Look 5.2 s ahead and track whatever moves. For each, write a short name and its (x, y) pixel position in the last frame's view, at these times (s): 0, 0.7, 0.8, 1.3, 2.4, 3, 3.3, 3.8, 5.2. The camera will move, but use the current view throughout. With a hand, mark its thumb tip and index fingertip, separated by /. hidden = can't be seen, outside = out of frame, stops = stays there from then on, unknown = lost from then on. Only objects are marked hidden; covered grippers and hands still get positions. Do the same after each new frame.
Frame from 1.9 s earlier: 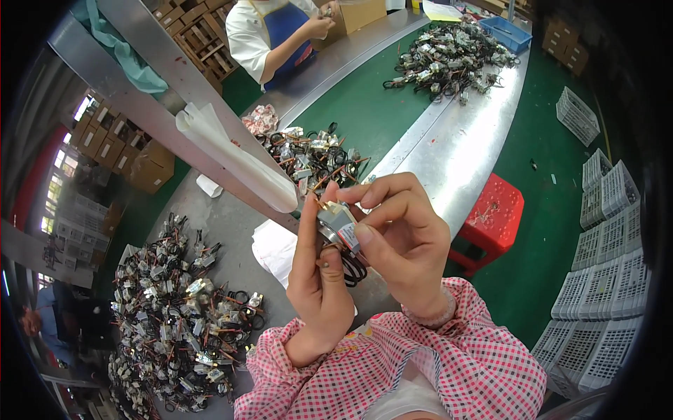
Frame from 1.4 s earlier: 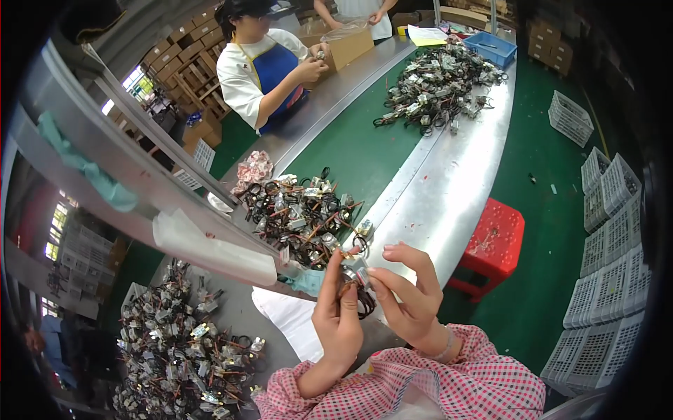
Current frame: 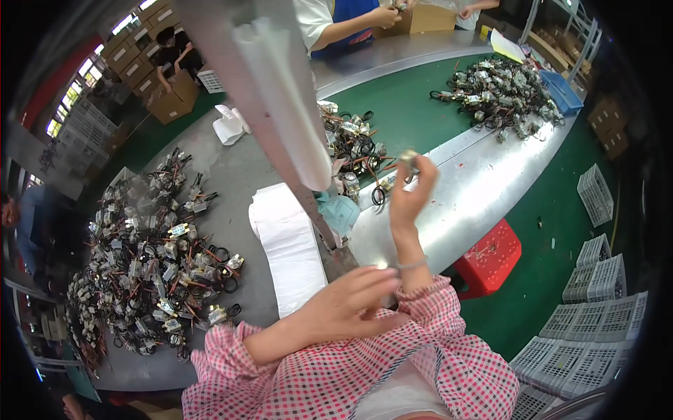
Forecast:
grey metal valve with coiled black wire: (397, 174) (378, 192) stops
long white label backing strip: (288, 247) (288, 247) (288, 247) (279, 229) (283, 240) (293, 246) (297, 247) (299, 249) (297, 241)
left hand: (382, 314)/(405, 296) (297, 328)/(291, 296) (295, 322)/(293, 297) (269, 263)/(265, 256) (283, 271)/(280, 267) (290, 276)/(287, 273) (292, 276)/(288, 273) (293, 274)/(285, 276) (296, 265)/(289, 265)
right hand: (394, 165)/(405, 154) (372, 228)/(383, 207) (375, 245)/(386, 225) (358, 267)/(355, 256) (306, 276)/(304, 261) (318, 279)/(317, 268) (319, 278)/(319, 269) (320, 279)/(319, 271) (341, 262)/(342, 246)

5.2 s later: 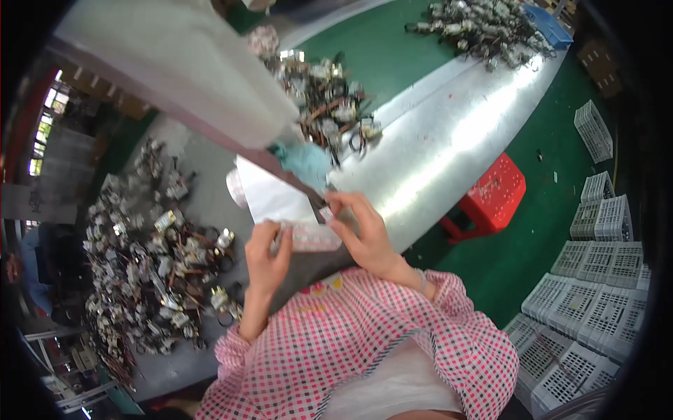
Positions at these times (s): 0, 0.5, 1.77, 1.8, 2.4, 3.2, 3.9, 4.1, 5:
long white label backing strip: (282, 205) (281, 212) (276, 200) (275, 199) (268, 193) (268, 195) (264, 206) (261, 206) (259, 200)
small red and white sticker: (327, 213) (326, 196) (325, 194) (324, 194) hidden hidden (322, 204) (342, 208) (358, 185)
left hand: (289, 230)/(282, 231) (288, 232)/(280, 236) (294, 235)/(291, 235) (293, 233)/(290, 233) (295, 241)/(295, 236) (289, 244)/(283, 239) (256, 242)/(257, 243) (258, 245)/(254, 237) (285, 248)/(276, 246)
right hand: (335, 218)/(333, 201) (333, 222)/(334, 206) (321, 240)/(322, 233) (321, 240)/(321, 232) (305, 246)/(291, 228) (300, 235)/(288, 225) (309, 244)/(315, 217) (313, 246)/(332, 214) (310, 236)/(344, 194)

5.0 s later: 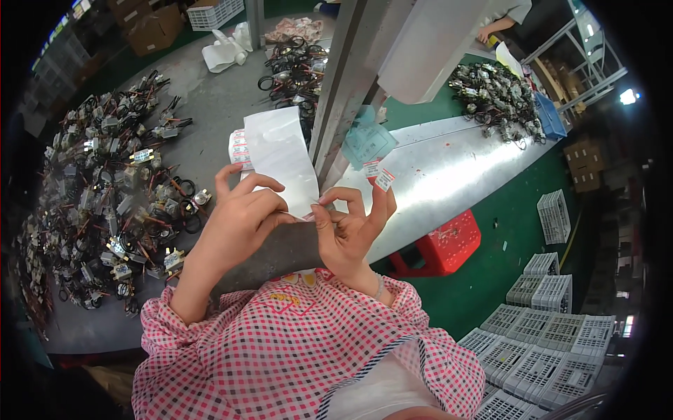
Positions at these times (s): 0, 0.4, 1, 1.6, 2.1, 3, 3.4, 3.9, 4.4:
small red and white sticker: (385, 180) (374, 179) (350, 194) (338, 199) (347, 205) hidden hidden hidden (338, 211)
small red and white sticker: hidden hidden hidden (318, 222) (333, 231) hidden hidden hidden hidden
left hand: (283, 218)/(276, 213) (283, 211)/(277, 205) (291, 208)/(285, 204) (289, 201)/(285, 200) (291, 197)/(286, 199) (278, 200)/(273, 200) (274, 205)/(275, 200) (279, 209)/(280, 205) (287, 208)/(286, 206)
right hand: (313, 214)/(377, 181) (309, 211)/(364, 180) (314, 205)/(340, 186) (308, 210)/(313, 218) (313, 207)/(326, 223) (296, 223)/(282, 221) (288, 220)/(282, 211) (293, 223)/(300, 196) (309, 215)/(328, 225)

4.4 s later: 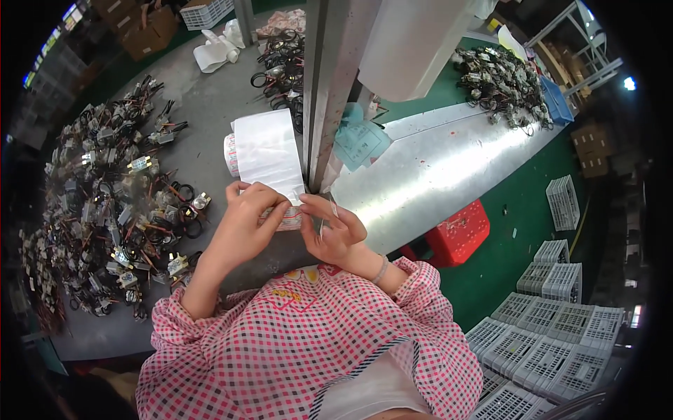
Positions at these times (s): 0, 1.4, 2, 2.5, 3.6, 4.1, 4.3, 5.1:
grey metal valve with coiled black wire: hidden hidden hidden hidden (161, 137) (138, 158) (130, 185) (342, 291)
small red and white sticker: (334, 209) hidden hidden hidden (457, 184) (440, 175) (444, 175) (553, 296)
small red and white sticker: hidden hidden hidden hidden (446, 187) (430, 178) (432, 178) (541, 252)
small red and white sticker: hidden hidden hidden hidden (426, 191) (410, 183) (411, 185) (531, 209)
small red and white sticker: hidden hidden hidden hidden (419, 205) (402, 198) (403, 203) (448, 205)
left hand: (283, 207)/(283, 205) (281, 205)/(278, 203) (277, 204)/(276, 200) (274, 208)/(272, 207) (159, 147)/(155, 131) (120, 148)/(134, 142) (116, 167)/(129, 154) (247, 205)/(359, 127)
right hand: (307, 213)/(323, 226) (292, 220)/(293, 204) (290, 220)/(283, 212) (311, 229)/(313, 219) (430, 207)/(453, 186) (426, 200)/(437, 178) (427, 204)/(438, 180) (387, 316)/(537, 283)

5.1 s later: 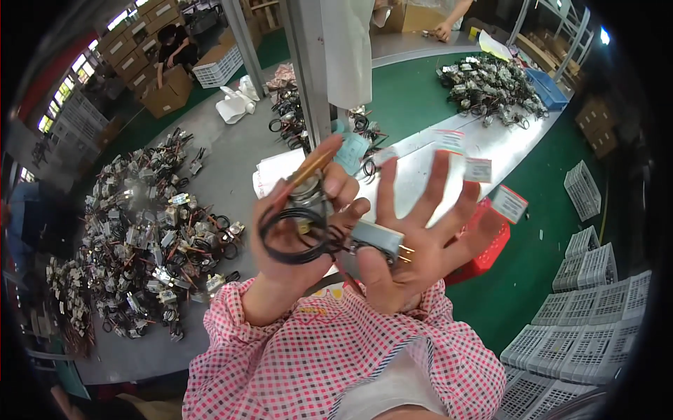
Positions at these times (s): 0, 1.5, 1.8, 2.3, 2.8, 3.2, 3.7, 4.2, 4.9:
grey metal valve with coiled black wire: (331, 229) (387, 193) (357, 181) (359, 179) (363, 181) (356, 179) stops
small red and white sticker: (510, 204) (459, 113) (481, 101) (450, 97) (449, 97) (437, 92) stops
small red and white sticker: (477, 170) (439, 108) (458, 96) (432, 105) (435, 106) (424, 102) stops
small red and white sticker: (450, 141) (414, 103) (426, 91) (396, 143) (395, 143) (386, 141) stops
small red and white sticker: (385, 155) (393, 128) (402, 113) (379, 177) (378, 176) (371, 173) stops
left hand: (268, 177)/(335, 133) (377, 233)/(385, 178) (364, 200)/(365, 150) (351, 177)/(352, 139) (356, 174)/(359, 142) (350, 172)/(354, 142) stops
right hand: (372, 253)/(490, 198) (396, 179)/(460, 123) (416, 159)/(476, 111) (392, 173)/(449, 112) (391, 173)/(446, 109) (383, 171)/(435, 104) stops

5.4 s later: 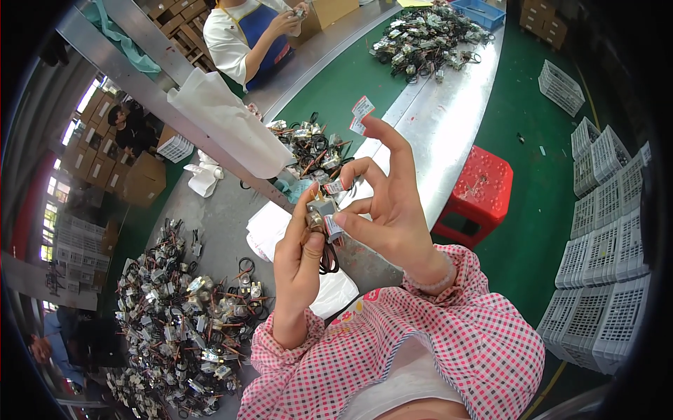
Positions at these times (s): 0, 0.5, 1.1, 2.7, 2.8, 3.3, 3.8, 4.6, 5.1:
grey metal valve with coiled black wire: (323, 227) (318, 234) (150, 183) hidden hidden hidden hidden hidden hidden
grey metal valve with coiled black wire: (245, 276) (245, 276) (245, 276) (217, 261) (207, 252) (191, 244) (184, 247) (244, 238) (275, 246)
small red and white sticker: (363, 108) (410, 129) (435, 152) hidden hidden hidden hidden (323, 128) (322, 128)
small red and white sticker: (357, 125) (395, 126) (426, 156) hidden hidden hidden hidden (310, 164) (304, 165)
small red and white sticker: (334, 186) (340, 155) (398, 174) hidden hidden hidden hidden (312, 227) (309, 244)
small red and white sticker: (333, 224) (322, 232) hidden hidden hidden hidden hidden hidden hidden
left hand: (317, 228)/(309, 190) (297, 234)/(316, 199) (152, 188)/(140, 173) (226, 268)/(214, 259) (218, 263)/(203, 250) (189, 254)/(174, 248) (174, 263)/(164, 243) (252, 255)/(231, 213) (294, 257)/(265, 209)
right hand: (337, 216)/(368, 121) (337, 217)/(399, 146) (401, 200)/(436, 160) outside/(142, 356) outside/(151, 357) outside/(109, 380) outside/(87, 410) (328, 238)/(335, 140) (317, 244)/(340, 131)

